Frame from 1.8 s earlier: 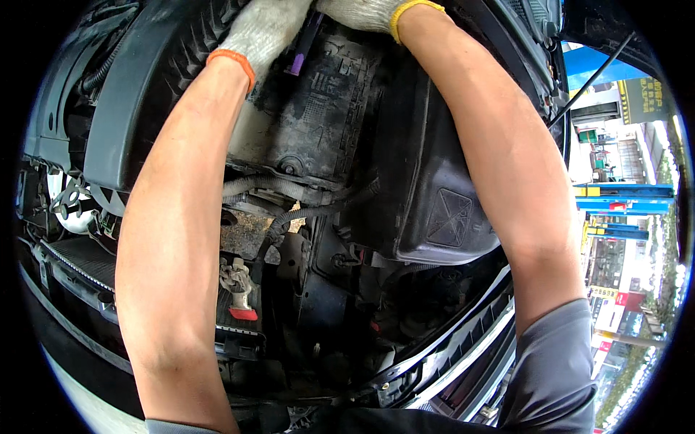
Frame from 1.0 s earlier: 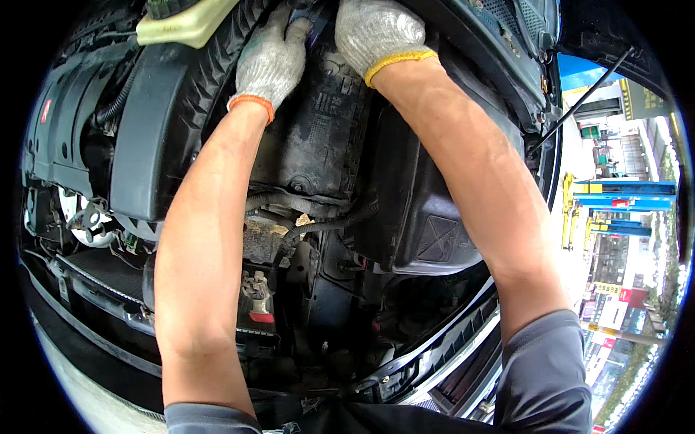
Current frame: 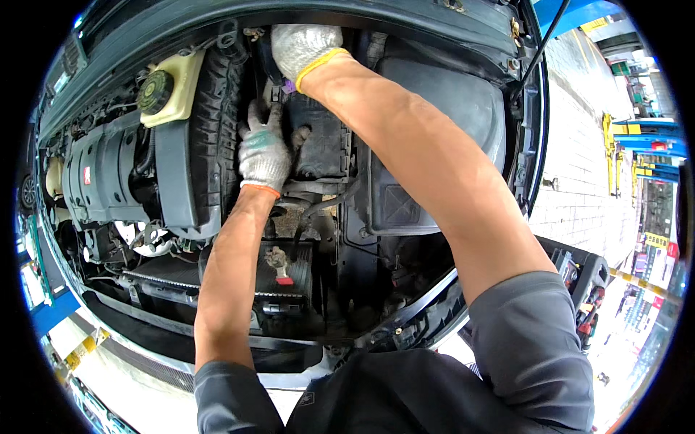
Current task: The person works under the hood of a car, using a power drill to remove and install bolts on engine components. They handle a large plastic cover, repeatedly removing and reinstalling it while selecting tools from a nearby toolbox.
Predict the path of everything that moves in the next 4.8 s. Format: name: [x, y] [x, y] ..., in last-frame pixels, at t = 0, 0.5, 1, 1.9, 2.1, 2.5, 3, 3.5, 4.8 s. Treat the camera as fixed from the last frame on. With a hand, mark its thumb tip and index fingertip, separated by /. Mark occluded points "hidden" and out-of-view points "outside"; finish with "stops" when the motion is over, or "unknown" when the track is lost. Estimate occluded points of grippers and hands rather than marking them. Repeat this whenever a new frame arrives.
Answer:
black plastic battery tray: [315, 136] [311, 131] [314, 129] [298, 131] [294, 112] [305, 113] [316, 120] [319, 119] [338, 103]
black wiring connector with purple clip: [277, 65] [274, 65] [272, 63] [256, 81] [270, 69] stops
left hand: [304, 132]/[276, 103] [303, 128]/[273, 101] [302, 128]/[271, 100] [287, 128]/[251, 109] [279, 134]/[245, 116] [279, 132]/[245, 112] [302, 128]/[268, 96] [304, 127]/[268, 96] [304, 113]/[284, 96]
right hand: [254, 39]/[257, 13] [262, 28]/[263, 1] [263, 33]/[261, 8] [221, 91]/[247, 82] [192, 118]/[232, 106] [227, 191]/[241, 169] outside outside [330, 155]/[337, 149]

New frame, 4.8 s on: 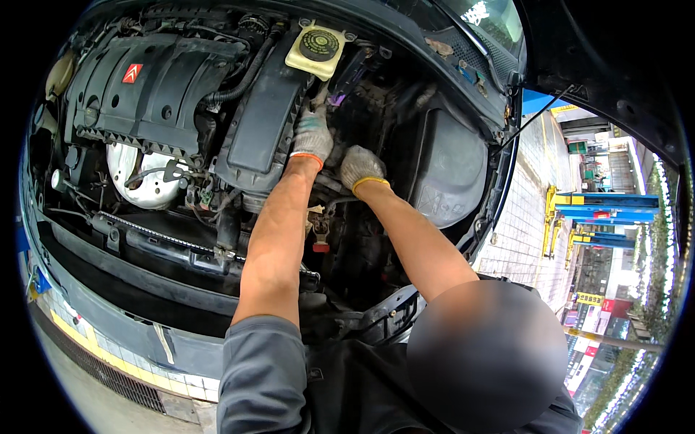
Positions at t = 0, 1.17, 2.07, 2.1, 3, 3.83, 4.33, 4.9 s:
black plastic battery tray: [356, 128] [353, 120] [340, 125] [337, 126] [347, 120] [330, 137] [330, 128] [333, 131]
left hand: [316, 126]/[307, 105] [322, 118]/[321, 102] [300, 155]/[284, 133] [299, 155]/[282, 136] [314, 146]/[292, 121] [334, 100]/[303, 73] [355, 129]/[361, 112] [369, 133]/[369, 117]
right hand: [344, 166]/[348, 164] [328, 168]/[330, 164] [327, 177]/[330, 173] [326, 176]/[330, 172] [329, 178]/[332, 168] [428, 164]/[451, 136] stops

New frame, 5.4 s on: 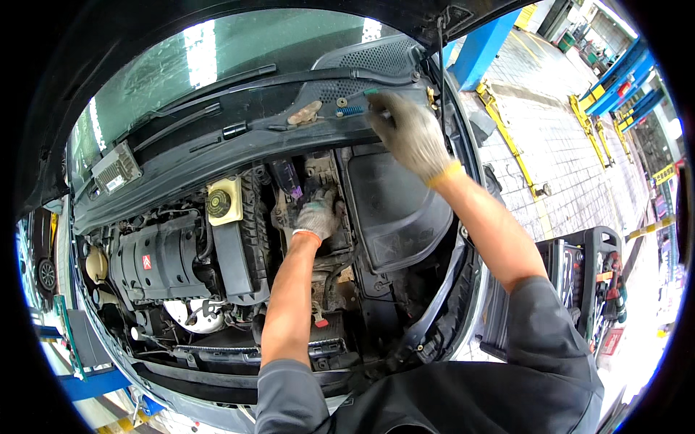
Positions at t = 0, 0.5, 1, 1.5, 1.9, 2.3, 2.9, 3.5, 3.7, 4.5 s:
black plastic battery tray: [315, 206] [304, 221] stops
black cordless impact wrench: hidden hidden hidden hidden hidden hidden hidden [571, 364] [571, 364] [558, 332]
left hand: [336, 207]/[328, 194] [295, 310]/[291, 291] [299, 326]/[297, 316] [310, 337]/[307, 325] [311, 339]/[309, 326] [313, 338]/[312, 326] [314, 340]/[311, 326] [289, 314]/[286, 308] [277, 307]/[272, 298] [364, 342]/[351, 329]
right hand: [367, 121]/[371, 105] [346, 87]/[350, 85] [324, 180]/[328, 173] [319, 165]/[322, 164] [321, 163]/[324, 161] [326, 164]/[329, 162] [324, 164]/[328, 161] [371, 259]/[366, 241] [471, 345]/[468, 328] [549, 313]/[559, 306]

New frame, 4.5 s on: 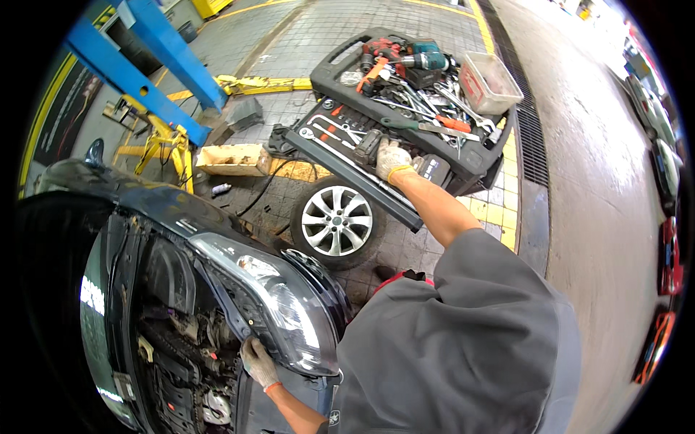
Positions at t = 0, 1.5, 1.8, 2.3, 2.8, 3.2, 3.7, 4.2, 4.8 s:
black cordless impact wrench: [400, 158] [190, 325] [185, 335] [199, 386] [381, 246] [472, 235] [483, 259] [483, 294] [474, 288]
tool cart drawer with sockets: [353, 146] [353, 146] [353, 146] [353, 146] [353, 146] [367, 162] [360, 169] stops
left hand: [253, 342]/[249, 341] [246, 364]/[252, 370] [249, 365]/[248, 368] [244, 365]/[213, 356] [334, 244]/[326, 236] [379, 205]/[367, 200] [310, 128]/[303, 133] [311, 142]/[307, 136] [307, 154]/[309, 144]
right hand: [383, 156]/[388, 138] [192, 315]/[201, 307] [187, 321]/[196, 314] [256, 367]/[264, 357] [384, 276]/[371, 240] [448, 250]/[456, 234] [464, 265]/[470, 258] [468, 298]/[469, 301] [462, 293]/[463, 295]

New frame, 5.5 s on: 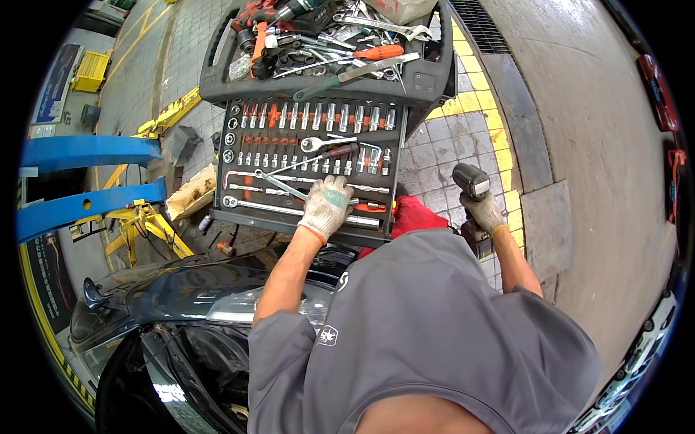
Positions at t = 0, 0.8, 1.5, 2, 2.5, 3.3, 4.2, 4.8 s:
black cordless impact wrench: [475, 203] [418, 196] [378, 288] [307, 394] [258, 376] [259, 339] [259, 341] [237, 341]
steel socket: [322, 233] [337, 259] [353, 378] [302, 419] [262, 409] hidden hidden hidden
left hand: [350, 211]/[347, 197] [367, 243]/[348, 221] [369, 328]/[340, 313] [297, 388]/[278, 397] [327, 407]/[331, 411] [333, 411]/[336, 411] stops
right hand: [462, 200]/[468, 198] [437, 225]/[404, 202] [408, 293]/[362, 302] [318, 398]/[305, 393] [252, 386]/[256, 379] [259, 355]/[257, 342] [261, 355]/[261, 344] [235, 354]/[235, 345]

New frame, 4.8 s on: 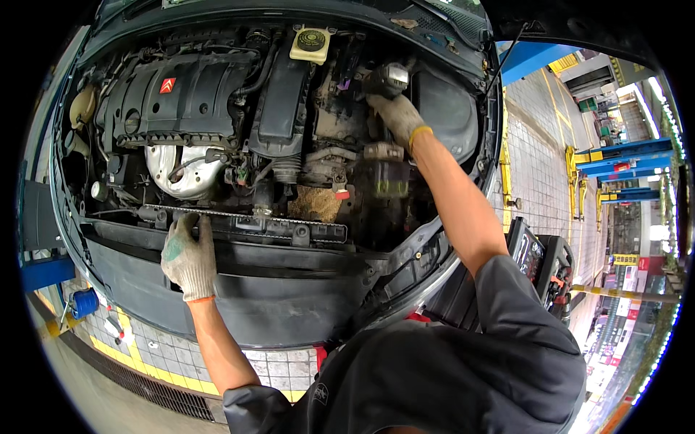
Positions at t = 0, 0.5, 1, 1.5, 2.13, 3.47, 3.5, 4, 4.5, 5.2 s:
black cordless impact wrench: [387, 122] [382, 94] [386, 93] [384, 95] [387, 120] [477, 362] [473, 367] [439, 389] [432, 390] [429, 379]
tool cart drawer with sockets: [526, 250] [526, 250] [526, 250] [526, 250] [526, 250] [497, 286] [496, 285] [491, 283] stops
left hand: [201, 219]/[192, 219] [201, 224]/[194, 225] [200, 226]/[193, 225] [200, 226]/[193, 225] [195, 208]/[183, 204] [462, 309]/[463, 300] [461, 310]/[461, 300] [496, 280]/[489, 267] [503, 238]/[497, 236] [516, 239]/[512, 232]
right hand: [370, 102]/[372, 107] [364, 69]/[377, 77] [364, 68]/[376, 78] [358, 70]/[368, 75] [372, 96]/[377, 103] [471, 370]/[474, 361] [467, 371]/[470, 362] [440, 382]/[437, 380] [432, 384]/[428, 386] [433, 373]/[426, 375]

